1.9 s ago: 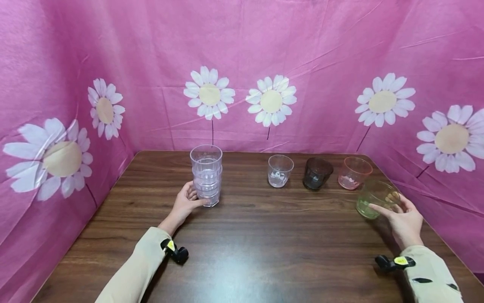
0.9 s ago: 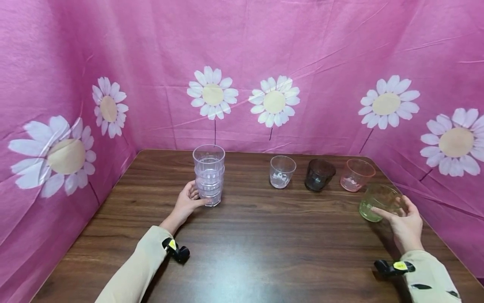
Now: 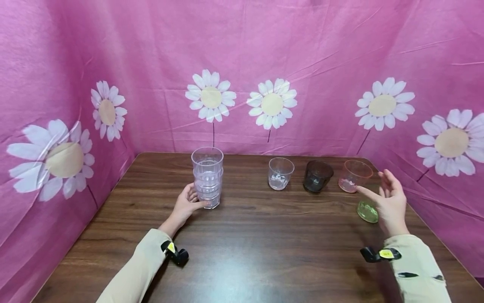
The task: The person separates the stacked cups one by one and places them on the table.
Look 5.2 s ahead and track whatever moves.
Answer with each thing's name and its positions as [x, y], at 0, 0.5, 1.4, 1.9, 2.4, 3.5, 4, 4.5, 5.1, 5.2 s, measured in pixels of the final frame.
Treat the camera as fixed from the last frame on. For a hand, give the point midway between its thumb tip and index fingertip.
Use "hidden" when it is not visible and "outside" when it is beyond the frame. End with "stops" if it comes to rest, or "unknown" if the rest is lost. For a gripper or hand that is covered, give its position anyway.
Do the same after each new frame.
clear faceted cup: [208, 165] [208, 165] [208, 165] [208, 165] [208, 165] [207, 165] [207, 159] [220, 152] [243, 161] [245, 164]
right hand: [381, 179] [335, 177] [274, 179] [249, 175] [227, 165] [215, 160] [216, 152] [230, 146] [254, 157] [256, 159]

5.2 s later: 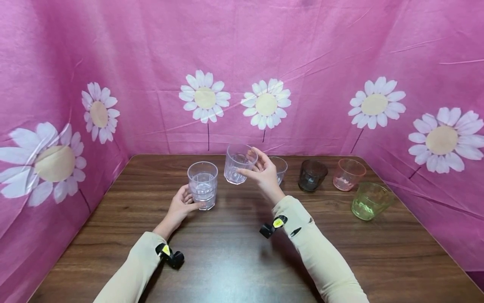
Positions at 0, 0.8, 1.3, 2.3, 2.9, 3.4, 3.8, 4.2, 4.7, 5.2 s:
clear faceted cup: [240, 164] [260, 189] [278, 197] [327, 199] [328, 203] stops
right hand: [250, 160] [270, 186] [289, 194] [338, 197] [341, 202] [341, 202] [350, 195] [343, 182] [311, 178] [269, 188]

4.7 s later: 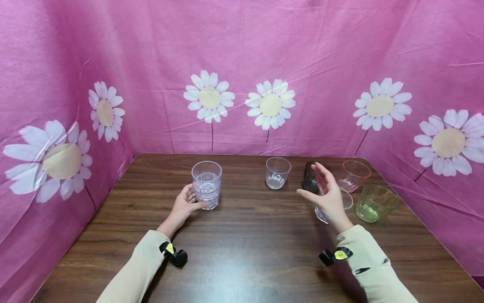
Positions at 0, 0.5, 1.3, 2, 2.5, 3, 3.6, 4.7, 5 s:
clear faceted cup: [207, 179] [207, 179] [207, 179] [206, 179] [206, 179] [206, 178] [213, 168] [249, 183] [258, 190]
right hand: [315, 179] [273, 188] [232, 183] [216, 175] [214, 175] [214, 173] [222, 163] [259, 180] [268, 188]

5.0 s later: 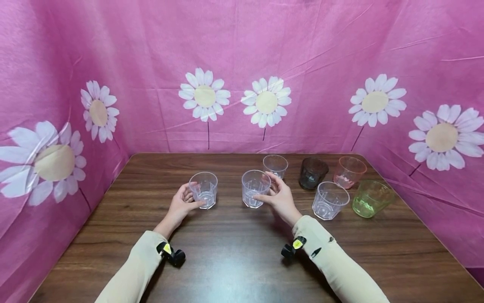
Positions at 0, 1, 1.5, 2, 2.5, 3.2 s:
clear faceted cup: [256, 189] [283, 201] stops
clear faceted cup: [203, 190] [203, 190] [203, 190] [204, 191] [211, 188] [238, 197]
left hand: [203, 195] [203, 194] [203, 195] [203, 194] [210, 191] [236, 199]
right hand: [265, 186] [294, 200] [295, 200] [303, 196] [311, 193] [302, 202]

